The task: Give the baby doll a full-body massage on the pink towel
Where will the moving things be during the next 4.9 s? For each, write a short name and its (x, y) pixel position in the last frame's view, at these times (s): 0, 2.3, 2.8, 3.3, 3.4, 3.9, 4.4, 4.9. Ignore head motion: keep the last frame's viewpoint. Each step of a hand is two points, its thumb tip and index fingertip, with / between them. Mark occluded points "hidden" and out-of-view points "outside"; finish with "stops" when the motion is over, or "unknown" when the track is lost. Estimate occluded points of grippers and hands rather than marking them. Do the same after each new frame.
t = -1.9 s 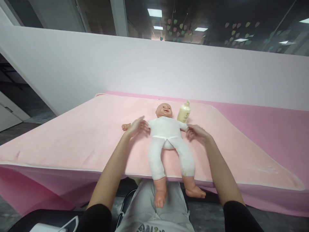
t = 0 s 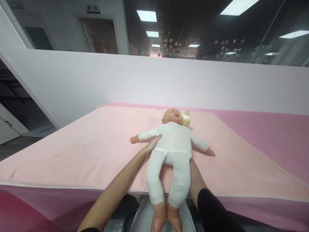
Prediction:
baby doll with white cloth body: hidden (171, 147) (169, 148) (167, 147) (167, 147) (163, 148) stops

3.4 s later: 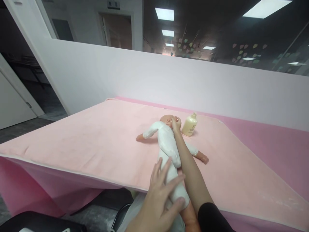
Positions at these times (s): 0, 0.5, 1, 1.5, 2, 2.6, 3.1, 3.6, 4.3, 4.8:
baby doll with white cloth body: (168, 148) (164, 148) (165, 148) (164, 148) (162, 150) (162, 149) stops
left hand: (184, 202)/(184, 178) (151, 181)/(158, 182) (152, 199)/(159, 189) (163, 131)/(164, 129) (154, 129)/(155, 134) (151, 128)/(153, 132) (154, 129)/(155, 130) (162, 145)/(163, 140) (164, 136)/(163, 139) (162, 139)/(165, 136)

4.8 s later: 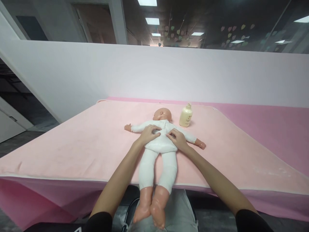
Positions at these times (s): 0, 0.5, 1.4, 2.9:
left hand: (160, 133)/(163, 130) (160, 132)/(162, 133) (160, 126)/(160, 125) (156, 125)/(158, 123)
right hand: (167, 134)/(169, 137) (170, 134)/(168, 131) (170, 132)/(168, 131) (169, 126)/(167, 125)

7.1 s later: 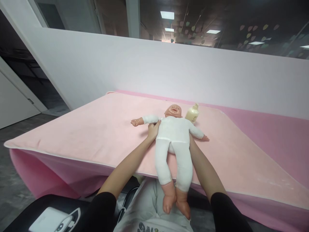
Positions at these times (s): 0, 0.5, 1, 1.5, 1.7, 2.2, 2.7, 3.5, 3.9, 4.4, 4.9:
baby doll with white cloth body: (173, 137) (173, 137) (171, 138) (170, 138) (171, 140) stops
left hand: (160, 120)/(160, 122) (160, 121)/(159, 123) (150, 117)/(151, 118) (159, 120)/(155, 112) (166, 125)/(165, 119) (171, 110)/(170, 105) unknown

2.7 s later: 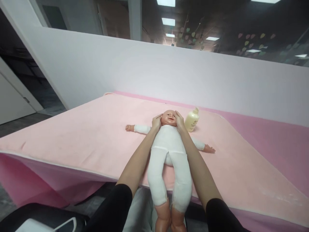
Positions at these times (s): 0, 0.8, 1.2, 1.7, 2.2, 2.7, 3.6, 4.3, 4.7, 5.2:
right hand: (173, 113)/(174, 110) (173, 113)/(173, 110) (176, 114)/(174, 111) (173, 113)/(173, 111) (175, 113)/(174, 111) (175, 113)/(174, 110) (171, 125)/(172, 111) stops

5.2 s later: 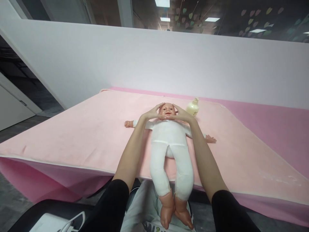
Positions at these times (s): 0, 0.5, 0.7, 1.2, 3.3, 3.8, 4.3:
baby doll with white cloth body: (169, 140) (169, 140) (169, 140) (169, 139) (168, 133) (169, 133) (170, 134)
left hand: (166, 118)/(165, 103) (169, 119)/(165, 103) (169, 118)/(165, 103) (164, 116)/(163, 105) (140, 115)/(137, 115) (126, 116)/(123, 113) (126, 116)/(121, 114)
right hand: (168, 117)/(171, 103) (167, 118)/(171, 103) (168, 118)/(172, 103) (176, 113)/(174, 106) (214, 127)/(215, 126) (202, 101)/(195, 107) (199, 95)/(194, 104)

